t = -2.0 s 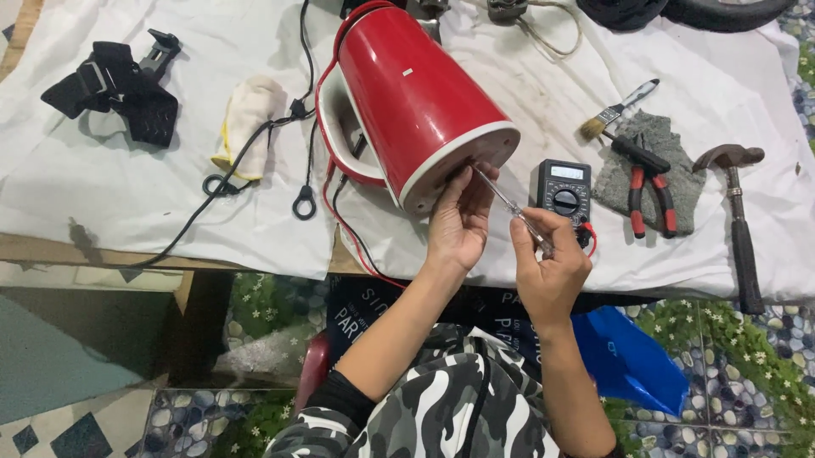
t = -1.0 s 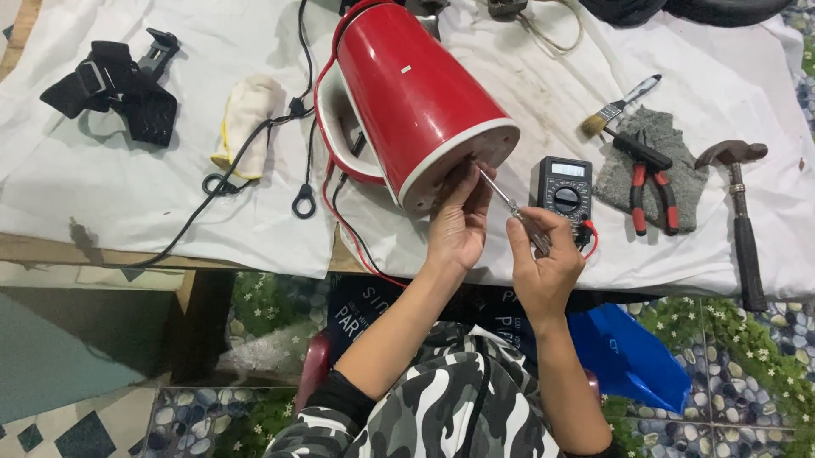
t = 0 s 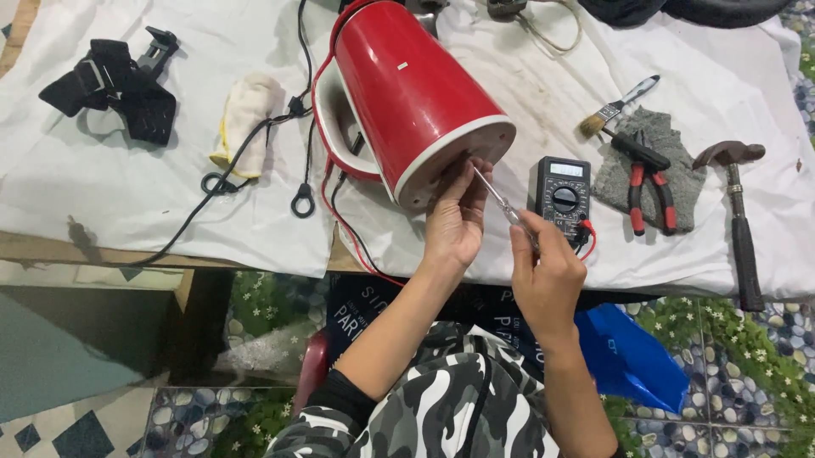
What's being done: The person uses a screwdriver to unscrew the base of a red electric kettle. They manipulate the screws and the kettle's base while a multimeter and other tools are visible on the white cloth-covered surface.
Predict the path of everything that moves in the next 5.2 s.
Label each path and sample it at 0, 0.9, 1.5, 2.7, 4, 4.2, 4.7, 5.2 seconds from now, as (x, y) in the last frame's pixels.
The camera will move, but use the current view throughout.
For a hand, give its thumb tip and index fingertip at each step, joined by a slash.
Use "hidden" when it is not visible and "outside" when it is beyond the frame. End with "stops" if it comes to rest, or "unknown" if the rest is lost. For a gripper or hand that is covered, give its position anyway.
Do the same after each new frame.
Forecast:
clear-handled screwdriver: (508, 209) (516, 208) (505, 184) hidden (513, 202) (513, 202) (514, 207) (472, 219)
left hand: (470, 164)/(467, 161) (459, 165)/(460, 165) (420, 192)/(387, 158) (430, 192)/(415, 165) (395, 192)/(376, 162) (378, 187)/(359, 157) (430, 203)/(419, 178) (423, 196)/(420, 181)
right hand: (518, 223)/(520, 213) (520, 228)/(515, 221) (473, 188)/(486, 172) (479, 143)/(483, 141) (530, 175)/(533, 169) (520, 180)/(524, 177) (516, 222)/(524, 217) (477, 234)/(472, 222)

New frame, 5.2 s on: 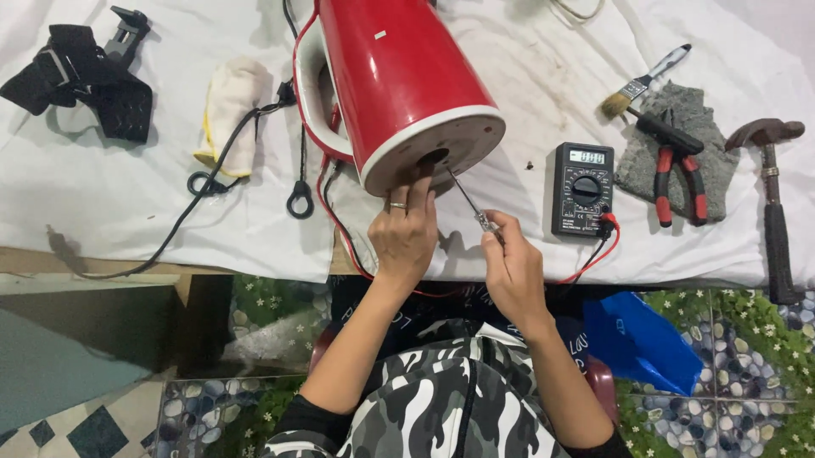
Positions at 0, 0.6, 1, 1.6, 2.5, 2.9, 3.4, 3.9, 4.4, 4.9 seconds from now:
red electric kettle: (399, 80) (398, 82) (397, 81) (399, 80) (389, 73) (387, 73) (385, 73) (391, 76) (392, 68) (390, 66)
clear-handled screwdriver: (483, 218) (480, 216) (479, 215) (468, 215) (476, 196) (467, 197) (470, 206) (469, 206) (474, 194) (483, 194)
left hand: (428, 192)/(424, 176) (430, 193)/(427, 175) (430, 194)/(426, 175) (431, 192)/(427, 174) (443, 176)/(431, 163) (466, 171)/(443, 165) (463, 172)/(434, 181) (428, 134)/(409, 73) (435, 122)/(420, 67) (434, 122)/(416, 65)
right hand: (489, 235)/(483, 219) (488, 235)/(479, 217) (488, 234)/(477, 218) (479, 233)/(459, 222) (492, 211)/(477, 193) (469, 222)/(475, 196) (490, 223)/(466, 229) (479, 214)/(454, 226) (473, 208)/(487, 206) (492, 205)/(489, 181)

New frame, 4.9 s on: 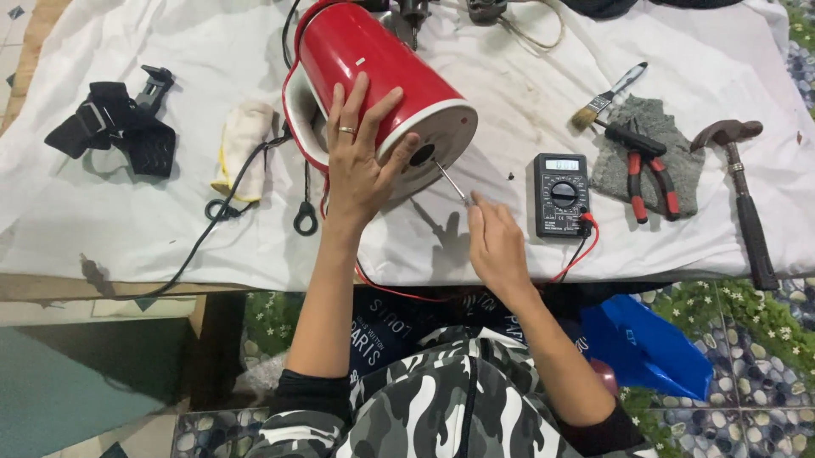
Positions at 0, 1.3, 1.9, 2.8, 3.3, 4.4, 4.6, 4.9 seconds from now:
clear-handled screwdriver: (467, 202) (460, 189) (461, 189) (457, 180) (467, 199) (467, 196) (466, 191) (469, 186)
left hand: (415, 138)/(396, 92) (411, 141)/(391, 98) (410, 143)/(390, 100) (456, 166)/(459, 178) (450, 167)/(455, 166) (452, 167)/(458, 166) stops
right hand: (475, 210)/(473, 191) (471, 199)/(462, 185) (468, 199)/(465, 183) (468, 192)/(459, 183) (474, 206)/(472, 210) (475, 218)/(482, 199) (479, 209)/(477, 194) (461, 224)/(490, 190)

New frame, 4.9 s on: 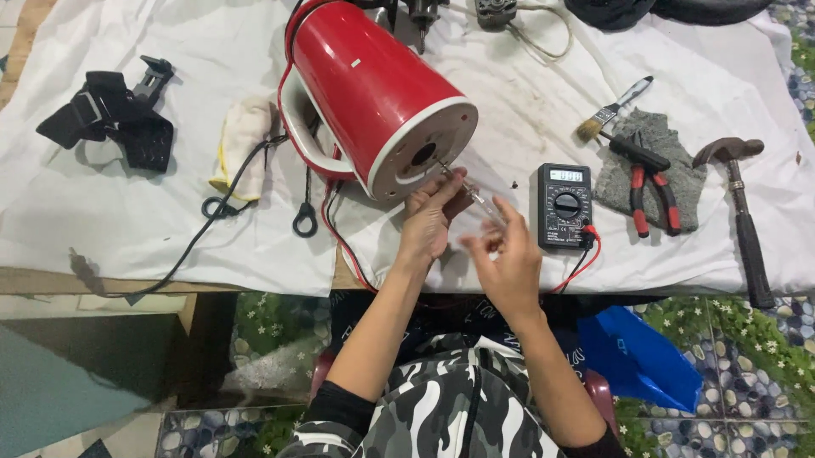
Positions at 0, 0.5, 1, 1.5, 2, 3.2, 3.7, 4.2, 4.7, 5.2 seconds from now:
left hand: (462, 170)/(461, 176) (461, 172)/(461, 167) (458, 171)/(458, 167) (457, 169)/(456, 169) (457, 167)/(459, 166) (456, 169)/(453, 166) (453, 169)/(451, 164) (457, 168)/(455, 163) stops
right hand: (465, 233)/(496, 199) (472, 225)/(487, 201) (473, 229)/(480, 201) (489, 213)/(480, 203) (491, 214)/(487, 202) (486, 219)/(479, 217) (485, 217)/(489, 202) (472, 227)/(506, 194) (479, 222)/(505, 194) (481, 222)/(508, 193)

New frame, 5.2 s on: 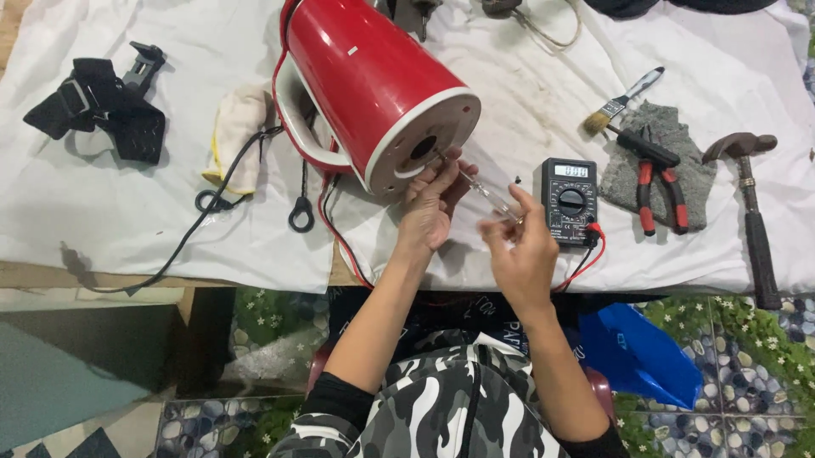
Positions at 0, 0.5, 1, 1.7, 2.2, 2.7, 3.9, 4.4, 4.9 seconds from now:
left hand: (457, 159)/(459, 151) (454, 162)/(456, 149) (458, 165)/(458, 158) (458, 165)/(462, 154) (455, 161)/(459, 151) (455, 162)/(461, 152) (450, 160)/(455, 155) (453, 178)/(455, 168) (438, 179)/(419, 146)
right hand: (482, 218)/(510, 189) (500, 212)/(504, 195) (474, 217)/(498, 192) (491, 203)/(494, 196) (495, 203)/(496, 197) (489, 206)/(493, 199) (488, 207)/(484, 205) (491, 205)/(488, 200) (508, 199)/(502, 198)

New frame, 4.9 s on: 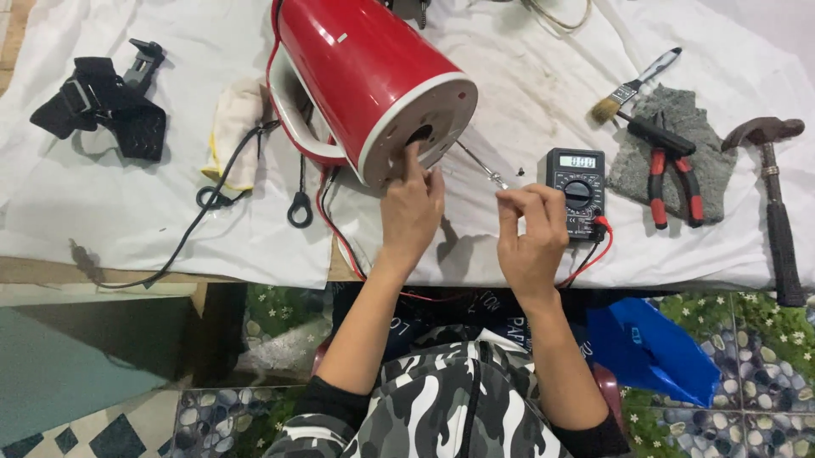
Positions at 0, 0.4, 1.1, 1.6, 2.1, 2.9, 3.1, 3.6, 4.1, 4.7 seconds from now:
red electric kettle: (364, 79) (375, 75) (386, 74) (398, 71) (398, 73) (379, 84) stops
clear-handled screwdriver: (497, 179) (486, 187) (494, 197) (483, 190) (483, 190) (457, 206) (455, 207) (462, 204) (460, 202) (462, 197)
left hand: (437, 173)/(416, 139) (434, 158)/(422, 146) (430, 169)/(425, 152) (435, 172)/(431, 152) (436, 173)/(431, 150) (465, 170)/(437, 171) (461, 173)/(409, 163) (428, 181)/(411, 161) stops
right hand: (506, 194)/(500, 193) (492, 197)/(493, 184) (503, 210)/(502, 198) (493, 203)/(494, 192) (494, 203)/(495, 192) (463, 216)/(480, 191) (463, 221)/(471, 199) (476, 211)/(465, 203) (471, 207)/(461, 201) (468, 206)/(468, 193)

